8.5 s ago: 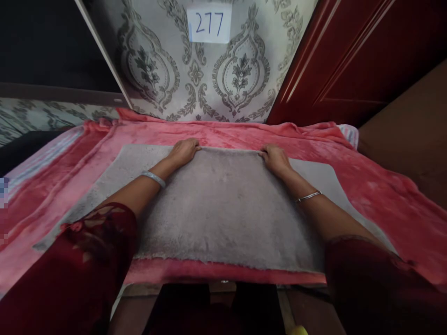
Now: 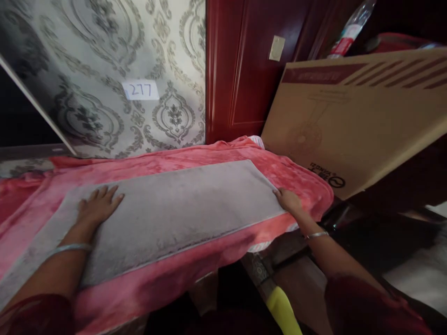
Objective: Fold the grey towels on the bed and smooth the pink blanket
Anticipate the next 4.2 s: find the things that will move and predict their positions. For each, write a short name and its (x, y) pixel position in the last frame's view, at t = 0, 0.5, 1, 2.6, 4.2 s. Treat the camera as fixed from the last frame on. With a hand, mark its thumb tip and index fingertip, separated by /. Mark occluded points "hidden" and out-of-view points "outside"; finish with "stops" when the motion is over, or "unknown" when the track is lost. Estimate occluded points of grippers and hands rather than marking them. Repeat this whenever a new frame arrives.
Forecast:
grey plush towel: (180, 210) (177, 213) (180, 207) (180, 207) (195, 218)
left hand: (120, 193)/(114, 186) (157, 193)/(154, 184) (154, 196)/(151, 186) (101, 202)/(89, 199) unknown
right hand: (275, 190)/(277, 194) (270, 185)/(273, 185) (228, 180)/(226, 171) (243, 172)/(244, 166) (250, 160)/(253, 163)

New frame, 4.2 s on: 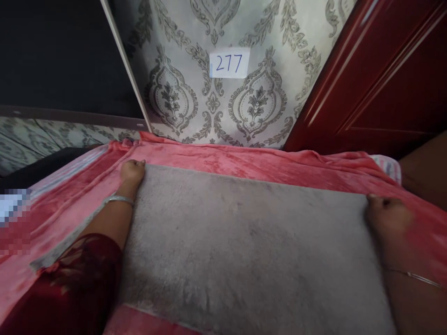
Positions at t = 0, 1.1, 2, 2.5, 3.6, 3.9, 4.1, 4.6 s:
grey plush towel: (241, 242) (227, 259) stops
right hand: (370, 197)/(372, 203) (319, 229)/(318, 208) (278, 295)/(269, 257) (341, 323)/(316, 274) (257, 313)/(243, 267) (279, 275)/(275, 242) (325, 264)/(321, 238) (240, 278)/(227, 246)

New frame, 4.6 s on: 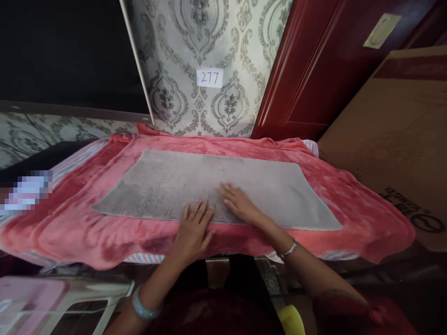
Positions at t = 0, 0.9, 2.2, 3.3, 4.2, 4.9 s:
left hand: (214, 230)/(216, 211) (201, 232)/(203, 214) (157, 230)/(155, 216) (133, 217)/(126, 205) (131, 220)/(126, 205) (134, 217)/(127, 204)
right hand: (225, 202)/(217, 191) (232, 182)/(231, 175) (149, 216)/(141, 206) (134, 203)/(127, 194) (142, 177)/(140, 170) (152, 168)/(154, 161)

